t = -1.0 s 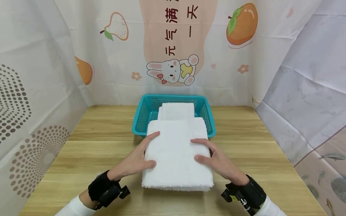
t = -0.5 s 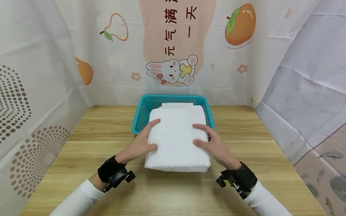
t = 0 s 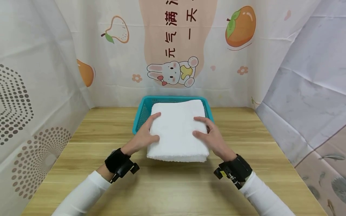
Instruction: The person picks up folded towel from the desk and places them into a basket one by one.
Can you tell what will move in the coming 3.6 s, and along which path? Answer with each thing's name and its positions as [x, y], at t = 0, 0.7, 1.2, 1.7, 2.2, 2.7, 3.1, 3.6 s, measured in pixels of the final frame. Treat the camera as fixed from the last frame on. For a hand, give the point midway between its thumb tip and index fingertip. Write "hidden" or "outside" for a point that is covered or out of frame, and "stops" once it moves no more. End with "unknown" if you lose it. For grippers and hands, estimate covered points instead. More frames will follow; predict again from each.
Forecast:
folded white towel: [178, 130] [178, 121] [180, 115] [179, 112] [179, 113] stops
left hand: [162, 125] [164, 115] [167, 109] [166, 107] [167, 110] [167, 113] stops
right hand: [197, 126] [197, 116] [198, 110] [196, 107] [194, 110] [195, 114] [195, 118] [195, 118]

